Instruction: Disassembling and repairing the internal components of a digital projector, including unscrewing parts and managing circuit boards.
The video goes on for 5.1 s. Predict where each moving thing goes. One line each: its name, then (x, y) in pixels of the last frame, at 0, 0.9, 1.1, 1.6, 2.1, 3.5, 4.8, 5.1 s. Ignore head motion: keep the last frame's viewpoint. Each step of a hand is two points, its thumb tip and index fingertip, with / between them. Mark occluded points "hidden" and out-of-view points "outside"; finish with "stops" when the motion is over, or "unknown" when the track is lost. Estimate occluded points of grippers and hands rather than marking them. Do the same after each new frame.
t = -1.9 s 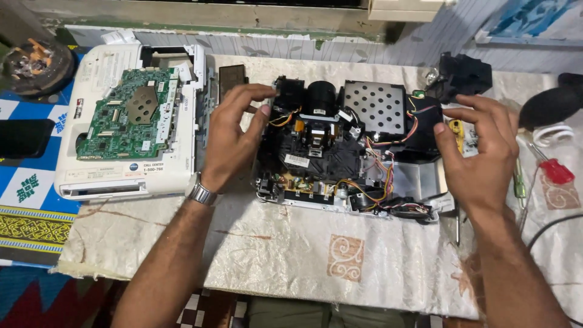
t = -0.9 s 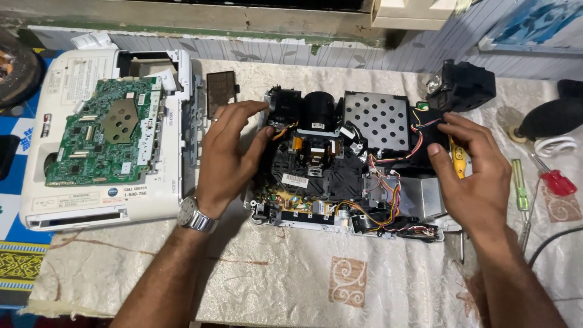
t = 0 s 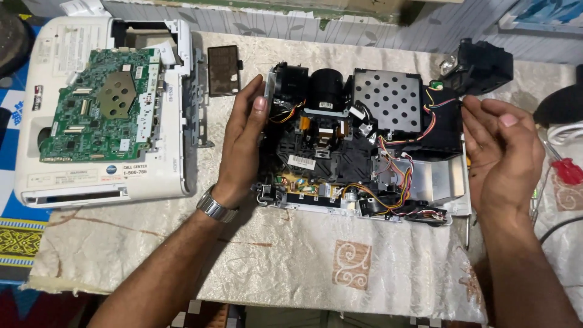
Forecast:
left hand: (262, 103)/(259, 76) (279, 197)/(280, 94) (279, 196)/(283, 96) (274, 199)/(280, 96) (278, 189)/(278, 94) (307, 178)/(311, 161) (387, 138)/(408, 118) (385, 133)/(402, 132)
right hand: (503, 119)/(490, 107) (465, 129)/(473, 107) (458, 129)/(465, 107) (453, 130)/(459, 108) (452, 131)/(459, 108) (407, 141)/(404, 133) (413, 159)/(407, 119) (422, 157)/(411, 138)

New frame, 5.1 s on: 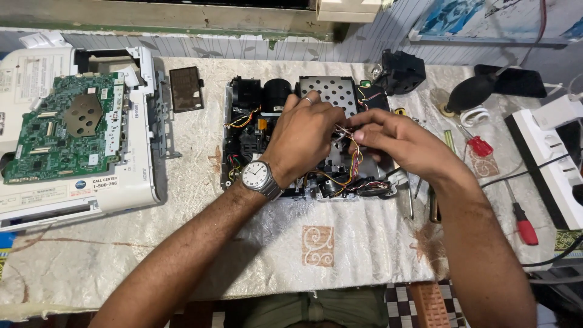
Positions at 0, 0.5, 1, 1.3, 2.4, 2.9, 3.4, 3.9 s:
bundle of multicolored wires: (353, 159) (356, 165) (353, 160) (353, 163) (347, 171) (334, 175) (330, 172) (329, 173)
left hand: (329, 125)/(342, 124) (329, 126)/(340, 125) (333, 129)/(343, 131) (339, 134)/(347, 123) (315, 174)/(319, 179) (296, 177)/(325, 168) (306, 171)/(316, 169) (294, 173)/(315, 162)
right hand: (357, 139)/(350, 127) (372, 147)/(362, 153) (369, 135)/(362, 142) (372, 154)/(366, 143) (358, 196)/(351, 171) (338, 186)/(340, 173) (339, 181)/(343, 173) (332, 184)/(335, 170)

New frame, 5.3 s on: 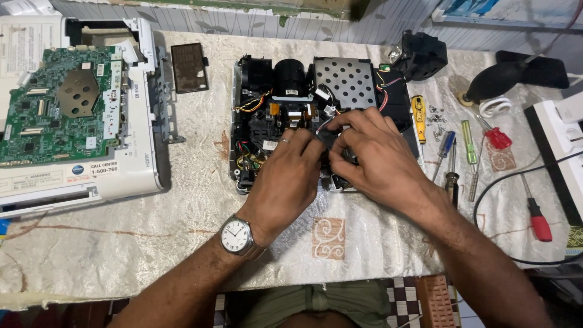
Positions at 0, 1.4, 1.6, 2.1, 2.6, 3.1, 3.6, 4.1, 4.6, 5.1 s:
left hand: (315, 159)/(326, 138) (343, 169)/(347, 166) (329, 175)/(352, 167) (321, 185)/(356, 176) (320, 185)/(351, 169) (348, 177)/(360, 172) (350, 175)/(359, 165) (355, 176)/(354, 169) (354, 176)/(356, 165) (359, 174)/(357, 164)
right hand: (330, 159)/(339, 160) (388, 161)/(375, 130) (389, 158)/(381, 133) (370, 159)/(369, 143) (362, 145)/(351, 136) (398, 175)/(389, 161) (388, 162)/(389, 131) (377, 176)/(369, 160) (385, 172)/(374, 164) (388, 168)/(374, 163)

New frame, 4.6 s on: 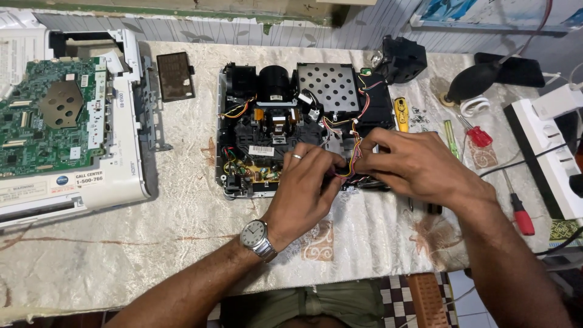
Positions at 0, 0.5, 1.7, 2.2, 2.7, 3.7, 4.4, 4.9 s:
left hand: (339, 177)/(341, 167) (344, 175)/(342, 166) (340, 177)/(342, 166) (341, 178)/(344, 176) (340, 177)/(343, 177) (335, 190)/(343, 183) (332, 188)/(345, 179) (338, 187)/(341, 180)
right hand: (370, 173)/(359, 166) (372, 169)/(358, 164) (360, 173)/(358, 164) (359, 173)/(360, 171) (357, 168)/(359, 168) (359, 172)/(359, 168) (350, 173)/(353, 165) (353, 162)/(352, 158)

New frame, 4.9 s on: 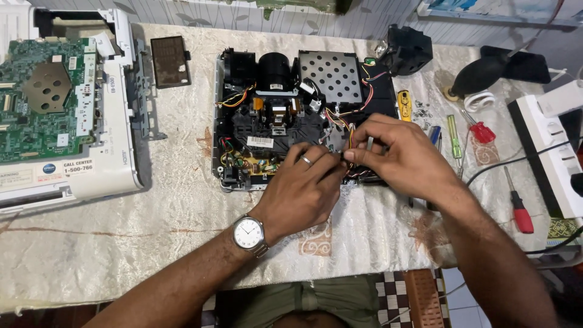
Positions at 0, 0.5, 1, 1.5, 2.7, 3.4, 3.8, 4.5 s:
bundle of multicolored wires: (350, 148) (349, 152) (353, 151) (356, 148) (360, 150) (366, 145) stops
left hand: (338, 181)/(341, 174) (337, 170)/(341, 163) (344, 164)/(348, 155) (354, 167)/(352, 153) (356, 158)/(362, 155) (357, 153)/(363, 153) (354, 162)/(367, 146) (355, 161)/(360, 159)
right hand: (354, 156)/(353, 152) (361, 152)/(352, 148) (364, 156)/(359, 148) (367, 152)/(364, 139) (377, 152)/(371, 150) (374, 153)/(376, 121) (370, 147)/(376, 126) (370, 150)/(369, 147)

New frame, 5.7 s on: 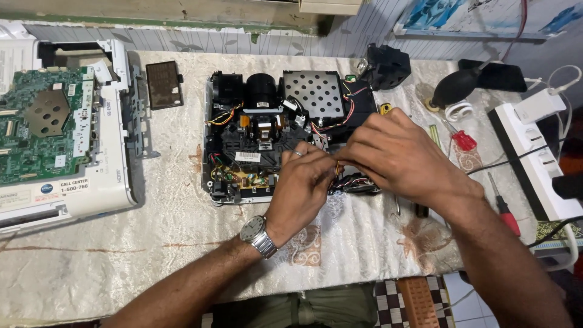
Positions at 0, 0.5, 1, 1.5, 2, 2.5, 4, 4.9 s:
left hand: (335, 171)/(341, 169) (335, 181)/(336, 158) (351, 187)/(345, 180) (341, 167)/(342, 170) (341, 164)/(337, 168) (343, 163)/(325, 171) (348, 174)/(343, 129) (347, 165)/(348, 158)
right hand: (351, 168)/(339, 154) (345, 159)/(347, 149) (344, 158)/(341, 146) (375, 171)/(373, 170) (367, 165)/(358, 154) (372, 175)/(363, 163) (348, 148)/(354, 146) (354, 180)/(348, 171)

